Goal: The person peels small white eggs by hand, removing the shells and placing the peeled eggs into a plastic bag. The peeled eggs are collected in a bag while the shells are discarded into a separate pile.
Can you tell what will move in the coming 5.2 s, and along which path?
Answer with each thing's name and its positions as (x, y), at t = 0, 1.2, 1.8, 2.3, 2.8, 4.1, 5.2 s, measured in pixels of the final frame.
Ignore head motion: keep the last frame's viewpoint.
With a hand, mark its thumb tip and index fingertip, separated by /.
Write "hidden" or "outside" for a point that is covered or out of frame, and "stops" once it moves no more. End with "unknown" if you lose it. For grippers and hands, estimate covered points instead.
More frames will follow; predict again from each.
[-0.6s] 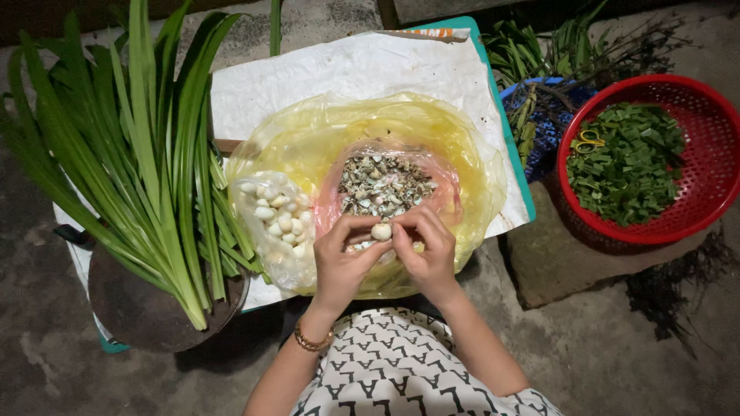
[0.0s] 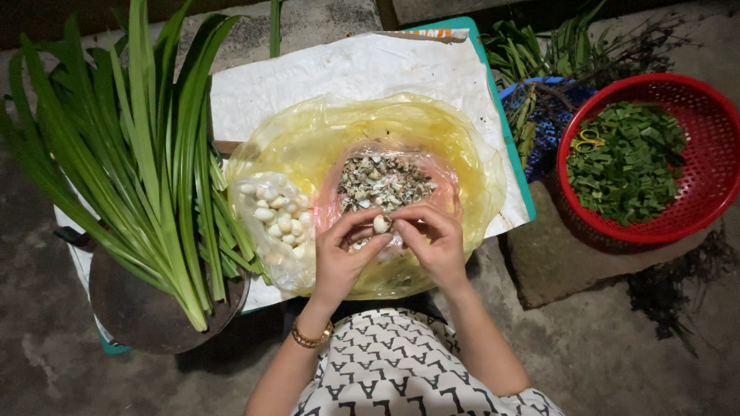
right hand: (398, 225)/(393, 217) (397, 222)/(391, 213) (410, 210)/(406, 210) (400, 226)/(397, 222) (392, 237)/(389, 227) (394, 233)/(393, 223) (411, 219)/(409, 219)

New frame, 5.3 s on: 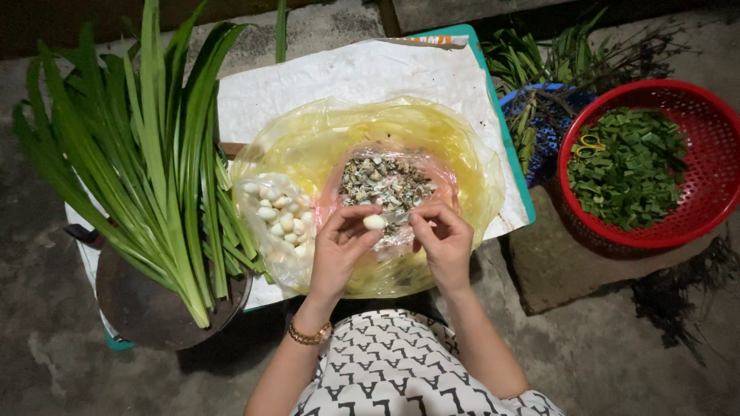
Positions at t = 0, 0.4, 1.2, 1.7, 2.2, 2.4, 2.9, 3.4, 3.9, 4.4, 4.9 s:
small white quail egg: (373, 222) (367, 220) (295, 203) hidden hidden hidden hidden hidden hidden hidden hidden
left hand: (378, 235)/(372, 212) (370, 232)/(361, 204) (317, 205)/(307, 185) (365, 229)/(365, 214) (367, 218)/(369, 203) (372, 218)/(374, 201) (383, 231)/(380, 209) (376, 225)/(366, 205) (375, 226)/(369, 210) (382, 227)/(374, 212) (387, 229)/(377, 206)
right hand: (413, 217)/(412, 215) (422, 211)/(421, 209) (427, 212)/(423, 206) (385, 189)/(391, 182) (378, 209)/(385, 193) (375, 219)/(381, 202) (395, 217)/(391, 211) (387, 228)/(386, 218) (386, 223)/(383, 214) (390, 221)/(393, 218) (398, 220)/(396, 214)

